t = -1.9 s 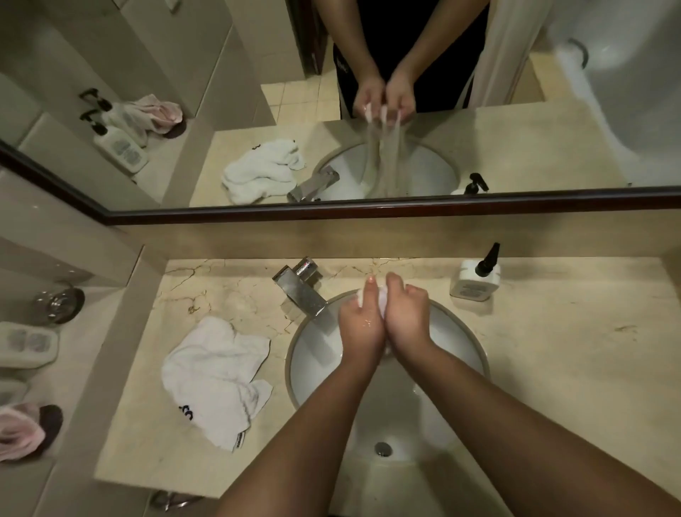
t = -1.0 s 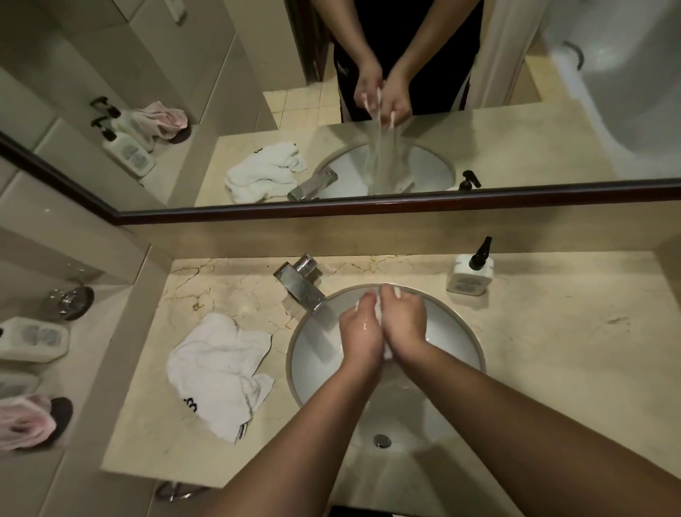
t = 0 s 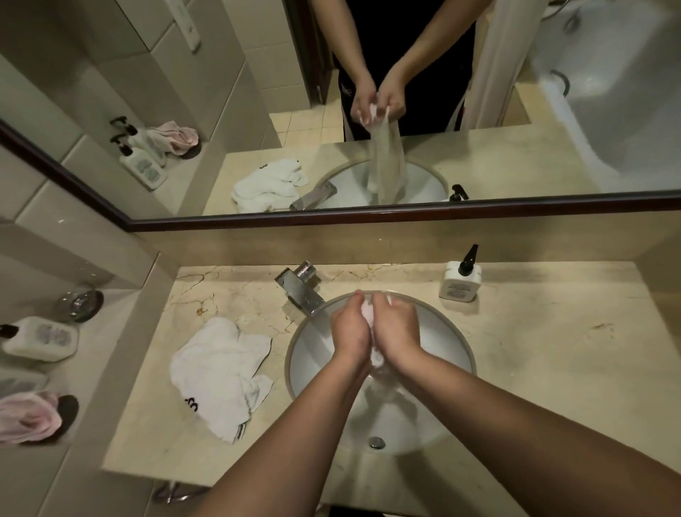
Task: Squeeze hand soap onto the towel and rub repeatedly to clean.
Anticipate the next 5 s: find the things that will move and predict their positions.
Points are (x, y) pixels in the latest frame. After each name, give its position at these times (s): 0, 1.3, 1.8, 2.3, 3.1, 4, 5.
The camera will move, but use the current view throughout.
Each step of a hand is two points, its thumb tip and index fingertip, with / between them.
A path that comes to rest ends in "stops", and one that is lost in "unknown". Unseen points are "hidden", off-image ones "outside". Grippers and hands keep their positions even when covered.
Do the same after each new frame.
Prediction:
wet white towel: (375, 343) (378, 357) (380, 351) (379, 346) (375, 355) (375, 351) (378, 349)
left hand: (363, 293)/(375, 303) (367, 304)/(377, 312) (368, 301)/(379, 313) (370, 300)/(382, 312) (325, 324)/(323, 342) (351, 354)/(343, 363) (352, 338)/(367, 342)
right hand: (375, 295)/(371, 317) (379, 309)/(378, 333) (382, 297)/(379, 322) (385, 291)/(381, 317) (412, 323)/(417, 333) (404, 355)/(406, 350) (407, 336)/(399, 348)

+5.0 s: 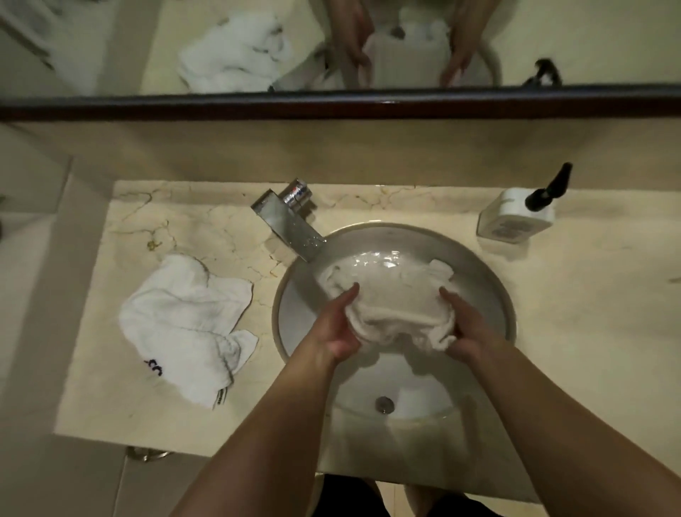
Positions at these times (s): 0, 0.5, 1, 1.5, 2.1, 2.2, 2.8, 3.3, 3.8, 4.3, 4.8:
wet white towel: (396, 304) (429, 312) (451, 322) (414, 334) (442, 324) (415, 316) (444, 333) (415, 343) (438, 341) (464, 359) (417, 362)
left hand: (363, 290)/(381, 294) (364, 268)/(383, 282) (428, 275)/(453, 313) (380, 259)/(399, 287) (427, 242)/(449, 288) (401, 237)/(417, 282) (418, 241)/(443, 291) (374, 240)/(402, 284) (413, 242)/(446, 288) (439, 264)/(468, 319) (387, 266)/(412, 304)
right hand: (435, 289)/(421, 301) (488, 273)/(464, 292) (456, 243)/(435, 296) (392, 279)/(390, 306) (452, 198)/(419, 260) (424, 227)/(399, 274) (458, 199)/(429, 260) (408, 260)/(420, 315) (433, 242)/(423, 286) (462, 255)/(453, 297) (407, 293)/(399, 334)

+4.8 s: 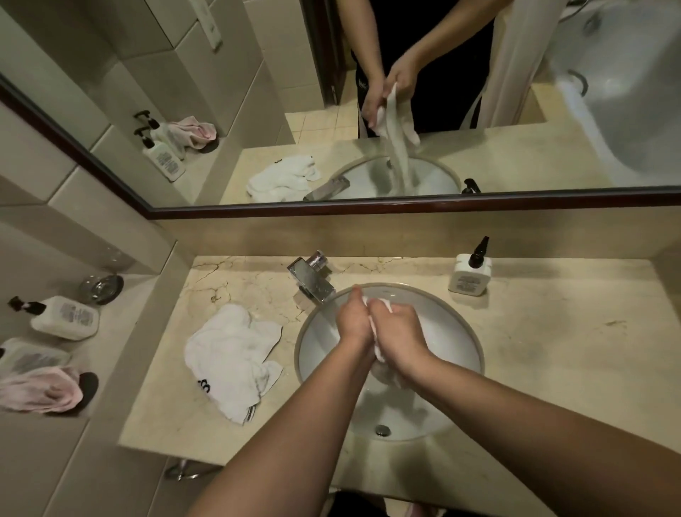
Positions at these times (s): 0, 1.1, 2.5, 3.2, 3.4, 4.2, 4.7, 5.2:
wet white towel: (379, 343) (380, 350) (388, 337) (387, 353) (395, 344) (394, 352) (356, 350) (326, 348)
left hand: (362, 288)/(373, 306) (340, 318)/(332, 329) (355, 303)/(356, 320) (354, 293)/(380, 309) (371, 300)/(390, 313) (371, 314)/(392, 325) (339, 308)/(357, 321) (310, 328)/(315, 342)
right hand: (371, 300)/(367, 324) (422, 320)/(428, 329) (416, 327)/(413, 334) (377, 300)/(374, 320) (386, 301)/(382, 318) (384, 300)/(380, 319) (351, 305)/(347, 327) (334, 272)/(329, 296)

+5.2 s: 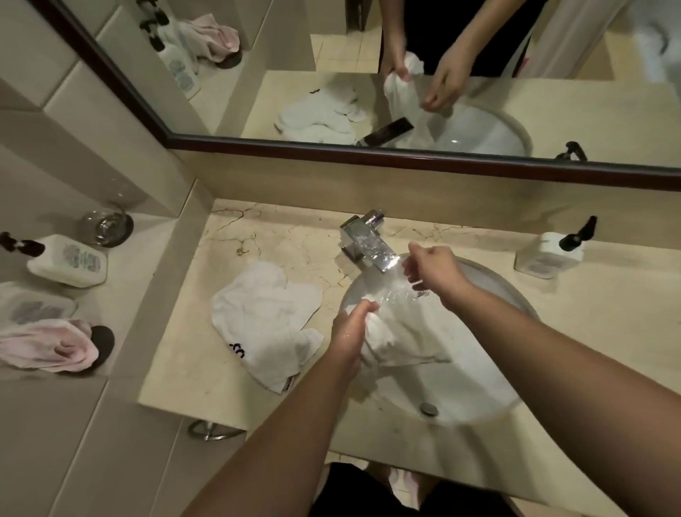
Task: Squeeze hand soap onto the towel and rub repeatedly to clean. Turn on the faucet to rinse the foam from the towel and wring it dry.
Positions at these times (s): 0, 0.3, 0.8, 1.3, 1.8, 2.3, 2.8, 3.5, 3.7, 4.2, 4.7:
wet white towel: (396, 328) (383, 321) (382, 321) (405, 329) (410, 334) (433, 333) (453, 342) (479, 320) (453, 362) (426, 337) (418, 335)
left hand: (380, 305)/(379, 319) (376, 295)/(373, 310) (373, 303)/(371, 314) (383, 303)/(384, 300) (387, 343)/(374, 333) (409, 325)/(414, 302) (447, 322)/(428, 319) (448, 280)/(441, 289) (426, 345)/(412, 347) (400, 318)/(398, 306) (407, 325)/(401, 307)
right hand: (413, 241)/(405, 269) (373, 212)/(382, 228) (412, 229)/(416, 256) (430, 317)/(432, 301) (426, 305)/(426, 300) (417, 323)/(421, 321) (474, 346)/(497, 352) (521, 298)/(537, 311) (486, 357)/(510, 372) (440, 307)/(441, 297) (428, 314)/(432, 302)

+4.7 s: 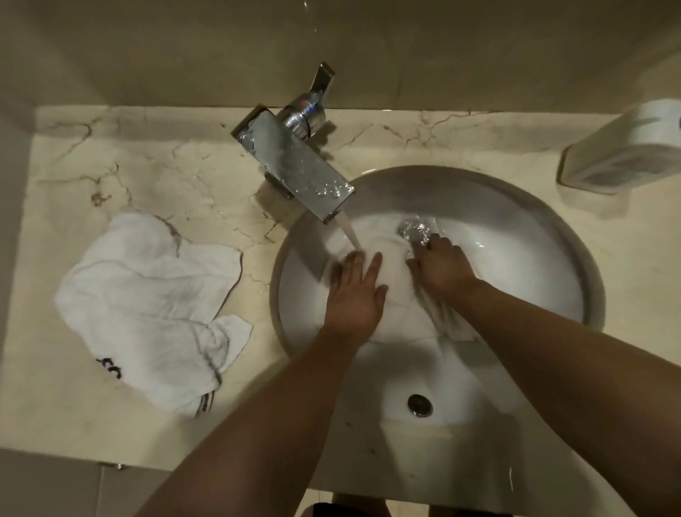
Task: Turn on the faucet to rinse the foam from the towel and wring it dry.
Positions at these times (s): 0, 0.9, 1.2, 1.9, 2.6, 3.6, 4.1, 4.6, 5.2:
wet white towel: (402, 293) (422, 307) (451, 315) (654, 297) (431, 309) (402, 253) (412, 274) (409, 262) (392, 258)
left hand: (384, 284)/(375, 255) (384, 274)/(374, 271) (402, 260)/(386, 266) outside/(531, 79) (355, 264)/(343, 285) (397, 232)/(382, 216) (395, 252)/(388, 239) (389, 251)/(364, 223) (366, 235)/(356, 235)
right hand: (415, 261)/(421, 240) (474, 284)/(483, 291) (520, 326)/(539, 313) outside (500, 282)/(512, 304) (400, 241)/(414, 223) (419, 260)/(428, 259) (382, 252)/(397, 222) (389, 250)/(393, 235)

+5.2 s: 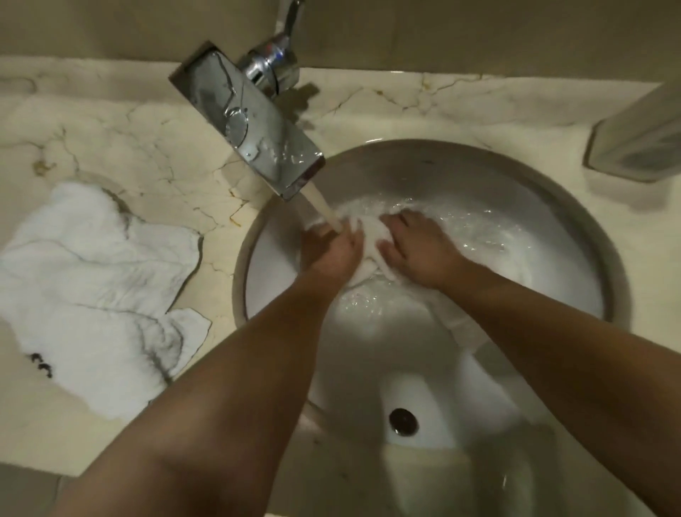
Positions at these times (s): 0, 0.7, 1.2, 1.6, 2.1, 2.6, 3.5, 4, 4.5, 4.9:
wet white towel: (383, 250) (426, 252) (419, 250) (421, 257) (420, 247) (408, 274) (419, 304) (481, 332) (541, 457) outside
left hand: (354, 223)/(345, 223) (440, 236)/(404, 212) (419, 202)/(402, 211) (447, 254)/(434, 221) (430, 201)/(419, 217) (385, 245)/(357, 254) (409, 298)/(406, 283) (481, 262)/(455, 262) (556, 276)/(433, 323) (498, 216)/(334, 273)
right hand: (379, 240)/(386, 224) (431, 252)/(461, 220) (434, 240)/(451, 216) (433, 275)/(471, 230) (427, 246)/(451, 223) (448, 289)/(457, 234) (457, 276)/(479, 289) (517, 280)/(570, 287) outside unknown

